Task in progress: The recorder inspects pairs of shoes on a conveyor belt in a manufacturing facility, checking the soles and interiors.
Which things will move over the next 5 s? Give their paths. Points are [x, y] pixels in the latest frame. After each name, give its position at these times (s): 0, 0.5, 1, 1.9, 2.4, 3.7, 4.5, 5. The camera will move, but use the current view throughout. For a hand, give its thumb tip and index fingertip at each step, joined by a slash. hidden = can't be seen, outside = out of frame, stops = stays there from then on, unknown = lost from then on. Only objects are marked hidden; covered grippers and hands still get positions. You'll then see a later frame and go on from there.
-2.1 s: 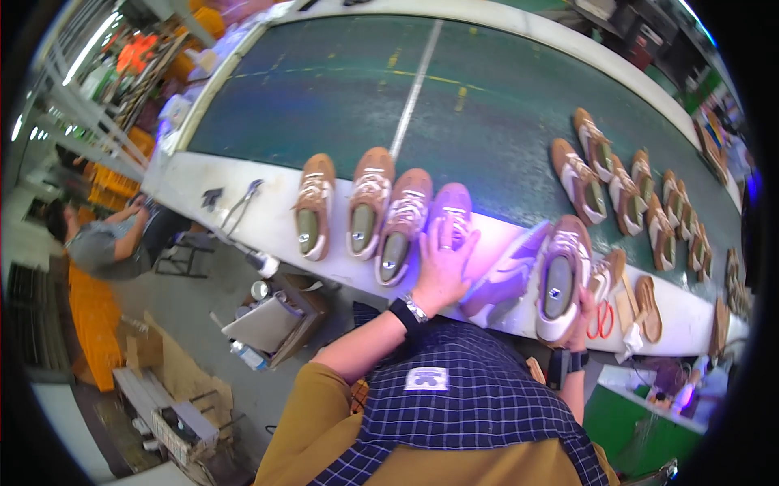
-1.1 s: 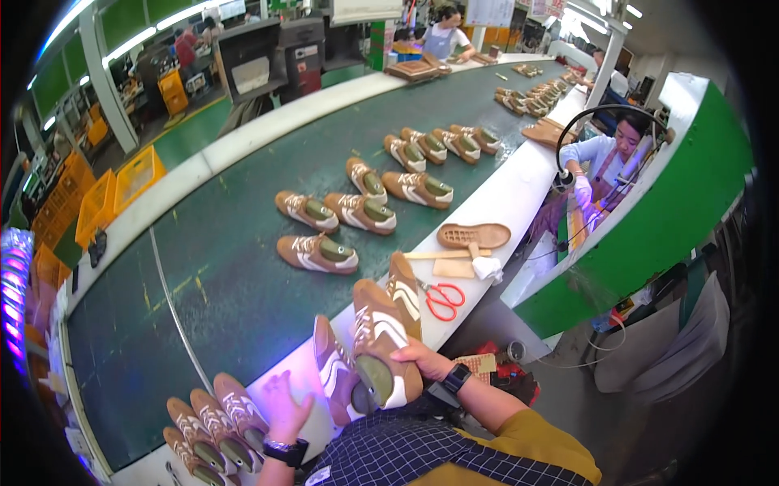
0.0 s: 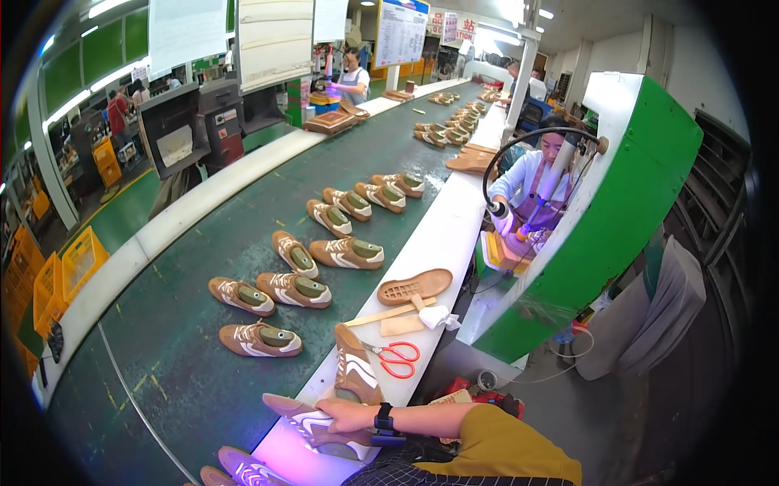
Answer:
brown sneaker with white stripes: [314, 425] [317, 421] [319, 421] [324, 413] [324, 408] [326, 408] stops
left hand: [304, 455]/[292, 444] [325, 440]/[324, 432] [329, 434]/[324, 427] [326, 431]/[320, 435] [339, 426]/[327, 424] [345, 423]/[321, 421] [347, 429]/[331, 418] [313, 443]/[306, 438]
right hand: [330, 430]/[320, 410] [332, 422]/[323, 405] [332, 418]/[323, 405] [328, 267]/[336, 251] [331, 260]/[332, 266] [358, 334]/[341, 337] [357, 354]/[361, 344] [264, 350]/[264, 335]

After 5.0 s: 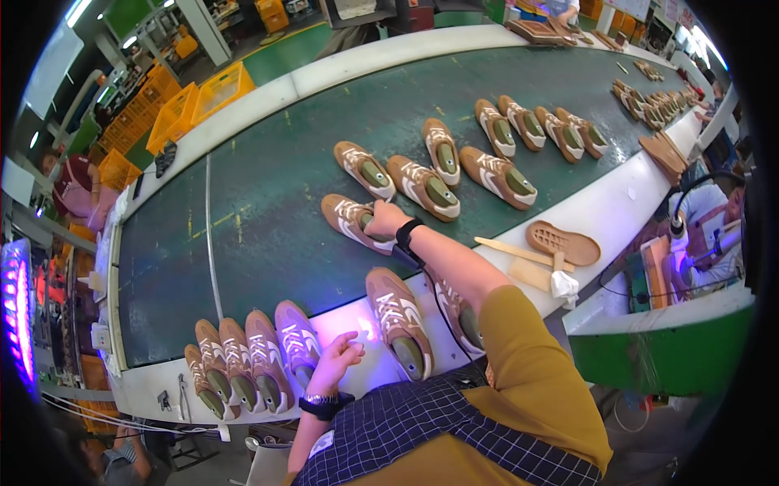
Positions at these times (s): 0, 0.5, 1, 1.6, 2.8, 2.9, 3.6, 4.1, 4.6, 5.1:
brown sneaker with white stripes: [399, 322] [399, 322] [395, 325] [418, 317] [350, 329] [354, 323] [361, 304] [364, 303] stops
brown sneaker with white stripes: [357, 222] [350, 224] [295, 332] [298, 357] [273, 368] [266, 363] [252, 345] [254, 341] stops
left hand: [358, 346]/[357, 336] [330, 335]/[331, 322] [266, 335]/[311, 317] [272, 363]/[325, 350] [248, 356]/[272, 325] [249, 351]/[269, 320] [233, 352]/[244, 330] [236, 348]/[246, 328] stops
right hand: [370, 230]/[379, 215] [366, 226]/[362, 223] [380, 333]/[383, 296] [422, 351]/[425, 326] [364, 361]/[339, 338] [364, 348]/[344, 326] [359, 316]/[351, 296] [364, 315]/[354, 297] stops

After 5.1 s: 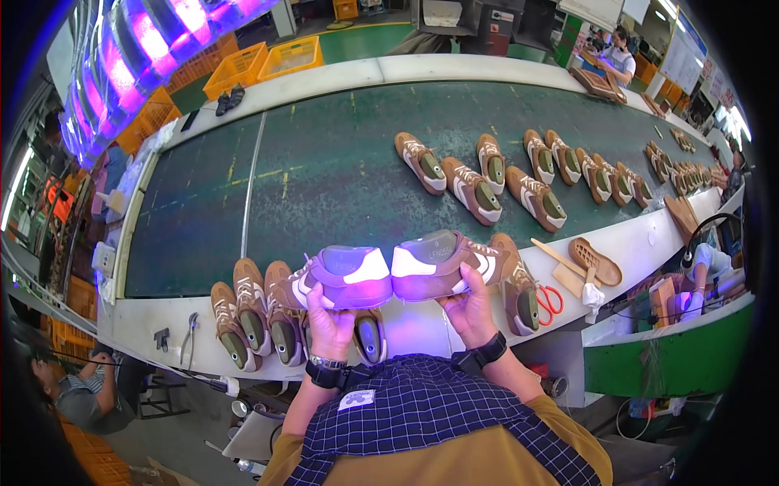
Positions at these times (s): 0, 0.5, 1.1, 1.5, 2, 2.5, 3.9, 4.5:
brown sneaker with white stripes: [447, 265] [452, 268] [458, 279] [469, 288] [467, 248] [467, 248] [456, 231] [499, 269]
brown sneaker with white stripes: [338, 278] [326, 283] [362, 295] [411, 310] [399, 314] [399, 317] [440, 284] hidden
brown sneaker with white stripes: [420, 162] [420, 162] [420, 162] [420, 162] [420, 162] [410, 157] [417, 304] [438, 285]
left hand: [316, 283]/[327, 269] [315, 286]/[324, 272] [344, 294]/[356, 275] [394, 311]/[409, 308] [394, 336]/[386, 328] [411, 362]/[374, 338] [397, 301]/[422, 281] [424, 283]/[446, 265]
right hand: [466, 266]/[451, 255] [465, 267]/[454, 254] [482, 269]/[463, 263] [501, 291]/[483, 291] [492, 226]/[494, 215] [411, 180]/[423, 169] [460, 242]/[470, 228] [500, 298]/[513, 273]

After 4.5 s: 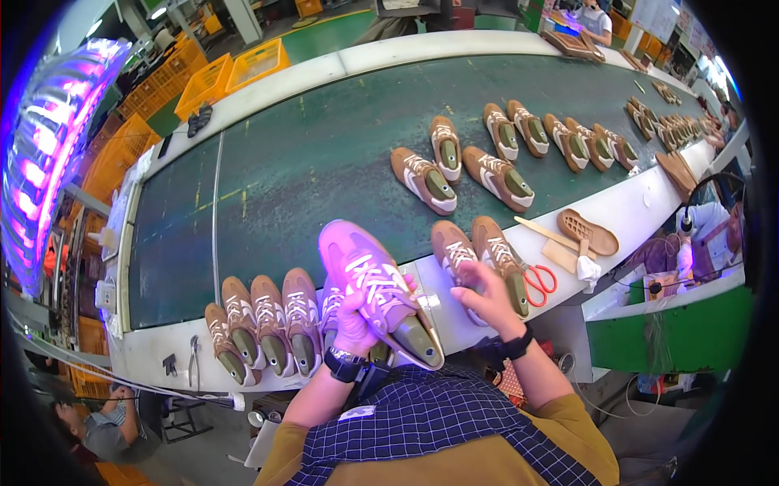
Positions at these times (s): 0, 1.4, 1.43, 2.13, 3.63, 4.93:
brown sneaker with white stripes: [456, 261] hidden hidden hidden [477, 278] [477, 278]
brown sneaker with white stripes: hidden [413, 327] [414, 327] [372, 310] [302, 290] [293, 294]
brown sneaker with white stripes: [377, 292] [461, 287] [461, 288] [453, 285] [414, 259] [424, 253]
left hand: [361, 292]/[392, 267] [405, 328]/[405, 312] [407, 328]/[405, 313] [361, 326]/[376, 310] [278, 306]/[290, 284] [281, 306]/[286, 286]
right hand: [460, 292]/[473, 263] [480, 293]/[454, 290] [480, 293]/[454, 290] [478, 298]/[443, 278] [430, 259]/[419, 241] [422, 257]/[421, 239]

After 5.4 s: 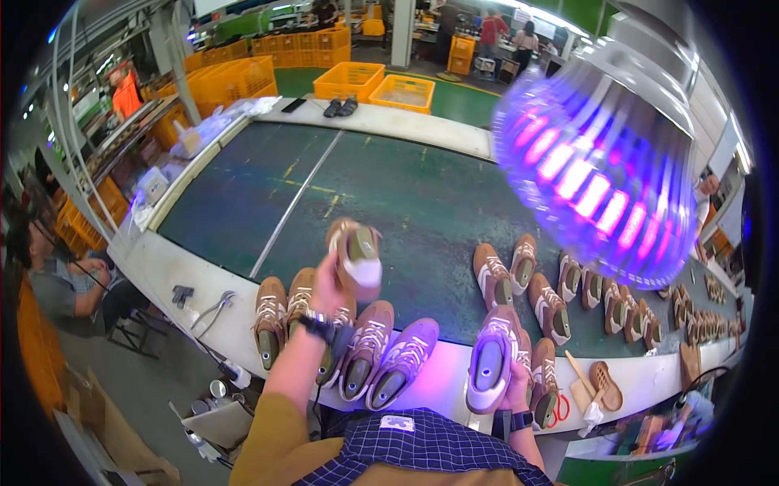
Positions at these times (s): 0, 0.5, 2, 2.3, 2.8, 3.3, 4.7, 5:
brown sneaker with white stripes: [355, 258] [314, 222] stops
brown sneaker with white stripes: [493, 358] [462, 265] [355, 169] stops
brown sneaker with white stripes: [493, 276] [493, 276] [468, 281] [444, 310] [420, 320] [395, 331] [391, 350] [400, 342]
brown sneaker with white stripes: [523, 262] [523, 262] [523, 262] [523, 262] [512, 257] [508, 278] [460, 365] [476, 356]
left hand: [338, 254]/[356, 250] [348, 283]/[353, 284] [409, 361]/[412, 359] [438, 317]/[444, 315] unknown
right hand: [514, 359]/[490, 349] [472, 248]/[449, 243] [476, 297]/[481, 294] [483, 337]/[475, 324] [493, 266]/[508, 268] [508, 290]/[500, 283] [479, 390]/[450, 348] [487, 385]/[467, 338]

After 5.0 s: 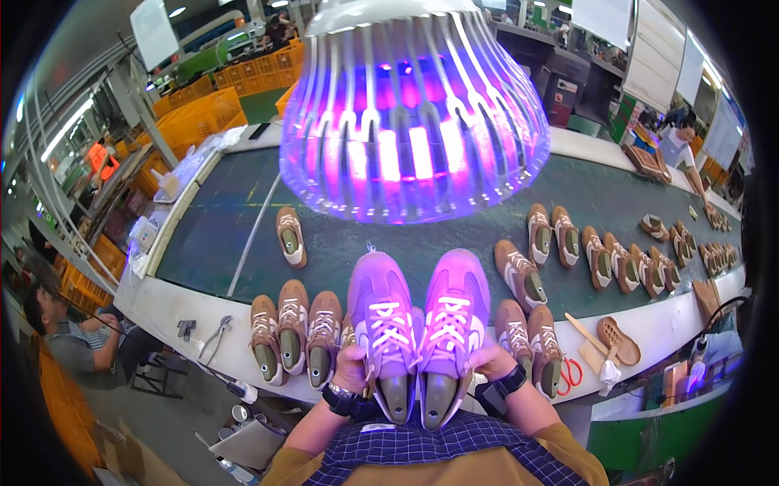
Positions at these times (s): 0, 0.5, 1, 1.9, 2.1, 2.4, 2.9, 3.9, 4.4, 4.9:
brown sneaker with white stripes: [383, 334] [371, 325] [366, 322] [366, 320] [366, 320] [366, 321] [366, 320] [373, 344] [364, 348] [366, 348]
brown sneaker with white stripes: [452, 335] [486, 306] [484, 316] [478, 318] [478, 318] [478, 318] [477, 318] [487, 337] [589, 351] [579, 355]
left hand: [360, 353]/[391, 324] [350, 323]/[369, 305] [342, 321]/[358, 307] [342, 320]/[356, 307] [342, 320]/[357, 308] [343, 321]/[357, 309] [343, 320]/[358, 307] [346, 327]/[367, 315] [343, 340]/[360, 335] [346, 345]/[363, 342]
right hand: [469, 364]/[444, 319] [507, 308]/[497, 292] [501, 315]/[490, 304] [494, 317]/[485, 308] [494, 318]/[485, 307] unknown

